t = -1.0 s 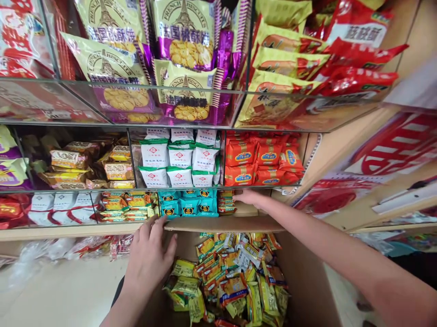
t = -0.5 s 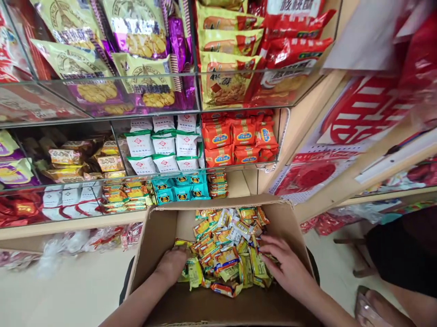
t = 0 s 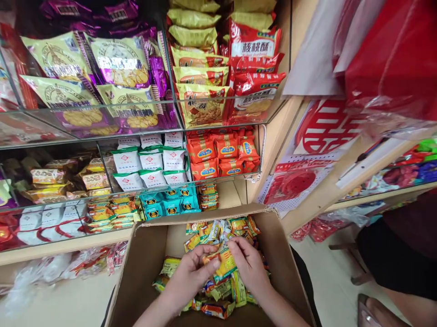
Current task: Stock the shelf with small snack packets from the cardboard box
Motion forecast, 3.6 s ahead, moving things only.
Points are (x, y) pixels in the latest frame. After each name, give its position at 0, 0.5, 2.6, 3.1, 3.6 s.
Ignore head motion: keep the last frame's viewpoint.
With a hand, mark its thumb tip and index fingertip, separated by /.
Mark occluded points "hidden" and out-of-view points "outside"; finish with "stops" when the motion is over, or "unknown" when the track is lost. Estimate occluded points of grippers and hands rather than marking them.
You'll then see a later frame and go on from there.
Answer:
left hand: (222, 263)/(218, 253) (205, 252)/(209, 257) (154, 238)/(152, 224) (166, 280)/(179, 254) (170, 269)/(177, 251)
right hand: (227, 244)/(224, 250) (239, 241)/(237, 252) (219, 203)/(215, 199) unknown

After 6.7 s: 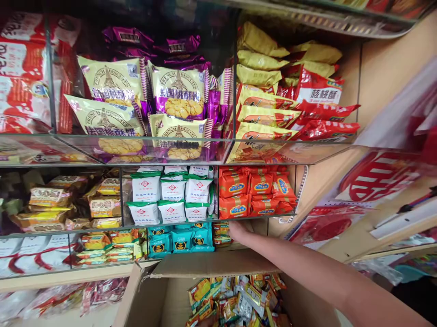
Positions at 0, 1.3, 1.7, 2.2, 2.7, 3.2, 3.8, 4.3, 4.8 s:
orange and blue snack packet: hidden outside outside (268, 315) outside outside outside hidden hidden
right hand: (223, 230)/(224, 228) (292, 315)/outside (296, 307)/outside outside outside outside outside (259, 320)/outside (296, 322)/outside

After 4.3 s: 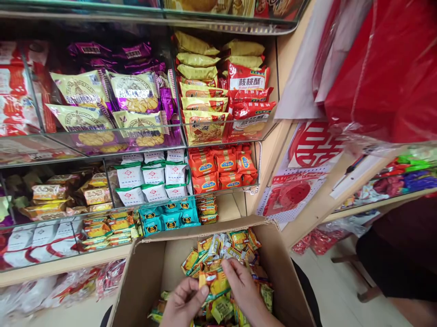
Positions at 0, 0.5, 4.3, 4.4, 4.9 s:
yellow and green snack packet: (215, 282) (230, 282) hidden hidden hidden
left hand: (205, 285)/(199, 294) (202, 256)/(204, 277) (149, 242)/(149, 239) (147, 248)/(147, 240) (195, 262)/(191, 258)
right hand: (225, 263)/(220, 271) (247, 257)/(234, 268) unknown

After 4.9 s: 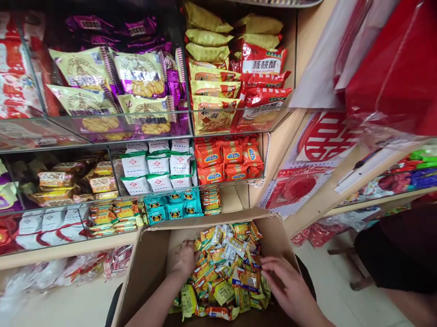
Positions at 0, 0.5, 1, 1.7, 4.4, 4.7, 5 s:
yellow and green snack packet: hidden (210, 263) (227, 268) (231, 260) hidden hidden hidden
left hand: (199, 249)/(195, 245) (210, 268)/(209, 260) (216, 253)/(216, 268) (198, 252)/(198, 257) (202, 261)/(200, 265) (200, 265)/(198, 264) (201, 260)/(197, 262)
right hand: (267, 274)/(263, 273) (221, 268)/(222, 254) (239, 243)/(236, 260) (239, 263)/(237, 253) (258, 272)/(254, 270) (241, 273)/(237, 273) (237, 272)/(232, 270)

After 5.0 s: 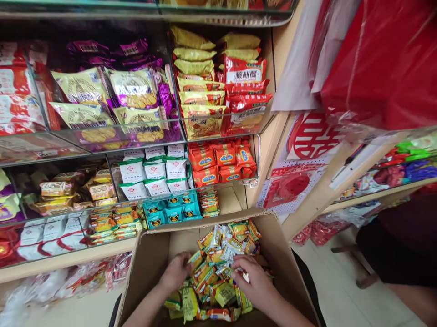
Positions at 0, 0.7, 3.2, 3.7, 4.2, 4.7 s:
yellow and green snack packet: (195, 261) (216, 271) hidden hidden hidden hidden
left hand: (200, 264)/(195, 266) (199, 255)/(206, 265) (152, 246)/(147, 232) (169, 297)/(184, 283) unknown
right hand: (234, 273)/(230, 272) (230, 250)/(230, 266) unknown

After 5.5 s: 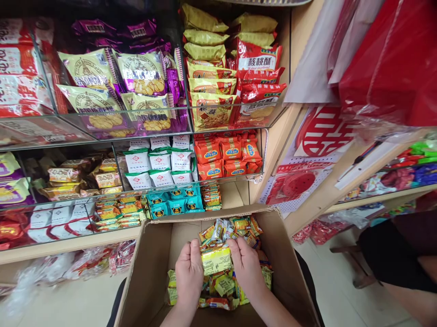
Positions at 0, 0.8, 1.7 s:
yellow and green snack packet: (216, 261) (217, 265) (229, 226)
left hand: (198, 241)/(199, 257) (208, 249)/(221, 251) (192, 237)/(188, 225)
right hand: (231, 241)/(234, 255) (220, 279)/(222, 278) (234, 233)/(233, 227)

